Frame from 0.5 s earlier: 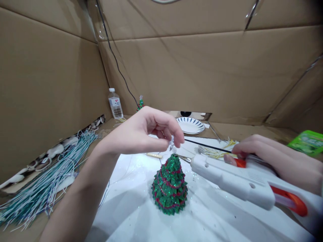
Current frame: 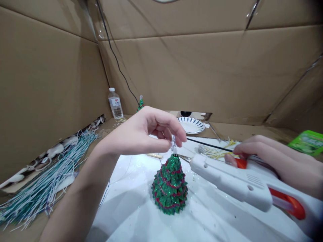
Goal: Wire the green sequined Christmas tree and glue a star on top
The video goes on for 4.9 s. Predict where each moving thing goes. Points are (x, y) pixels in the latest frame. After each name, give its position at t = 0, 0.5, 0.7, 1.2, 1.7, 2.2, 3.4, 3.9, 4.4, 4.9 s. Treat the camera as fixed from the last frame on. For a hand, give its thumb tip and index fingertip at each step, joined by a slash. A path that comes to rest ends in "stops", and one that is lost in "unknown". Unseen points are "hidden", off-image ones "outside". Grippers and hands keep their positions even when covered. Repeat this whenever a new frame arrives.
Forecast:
white hot glue gun: hidden hidden (235, 149) (195, 161) (187, 164) (188, 188) stops
green sequined Christmas tree: (170, 186) (170, 186) (170, 186) (170, 186) (170, 186) (163, 199) (163, 201) (165, 204) (163, 195) (163, 195)
small clear silvery star topper: (173, 144) (173, 144) (174, 144) (175, 143) (174, 145) (172, 150) (173, 159) (177, 162) (170, 155) (170, 155)
left hand: (167, 146)/(184, 146) (167, 146)/(184, 144) (169, 147)/(185, 146) (180, 147)/(187, 143) (174, 150)/(186, 147) (174, 153)/(185, 150) (182, 159)/(189, 159) (188, 155)/(195, 158) (180, 147)/(189, 151) (188, 154)/(183, 147)

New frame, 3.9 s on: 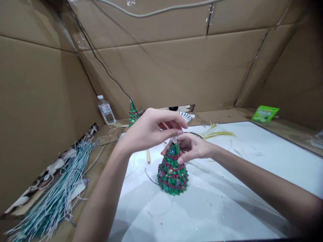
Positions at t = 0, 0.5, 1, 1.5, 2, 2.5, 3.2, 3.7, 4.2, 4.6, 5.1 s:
small clear silvery star topper: (176, 138) (170, 135) stops
left hand: (182, 131)/(186, 132) (176, 128)/(182, 129) (181, 130)/(177, 127) (170, 136)/(172, 132) (169, 134)/(172, 134) (173, 138)/(175, 135) (171, 137)/(173, 135) (171, 139)/(173, 136) stops
right hand: (179, 165)/(174, 151) (180, 138)/(173, 131) (176, 135)/(172, 133) (172, 137)/(173, 136) (170, 137)/(172, 136) (172, 138)/(173, 136) (171, 140)/(172, 138) (172, 140)/(172, 137) (172, 141)/(172, 138) stops

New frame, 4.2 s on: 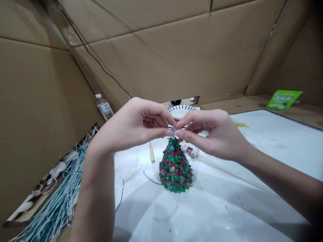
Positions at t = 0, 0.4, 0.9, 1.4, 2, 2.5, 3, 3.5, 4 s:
left hand: (175, 133)/(176, 131) (175, 132)/(176, 131) (174, 133)/(175, 133) (176, 133)/(175, 134) (175, 133)/(175, 135) (176, 135)/(174, 135) (178, 138)/(172, 136) stops

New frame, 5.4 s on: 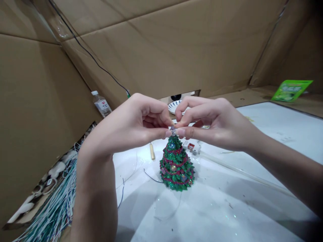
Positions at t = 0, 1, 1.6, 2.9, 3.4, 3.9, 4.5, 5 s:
green sequined Christmas tree: (176, 165) (176, 165) (176, 165) (176, 165) (176, 165) (176, 165) (176, 165) (179, 172)
left hand: (178, 136)/(169, 135) (181, 137)/(163, 142) (176, 134)/(165, 142) (170, 136)/(167, 143) (178, 133)/(167, 142) (179, 135)/(163, 146) (178, 133)/(162, 147) (182, 158)/(167, 155)
right hand: (177, 135)/(182, 136) (176, 134)/(183, 136) (177, 134)/(183, 136) (181, 132)/(180, 135) (179, 136)/(178, 134) (177, 135)/(183, 137) (180, 135)/(180, 137) (170, 132)/(183, 138)

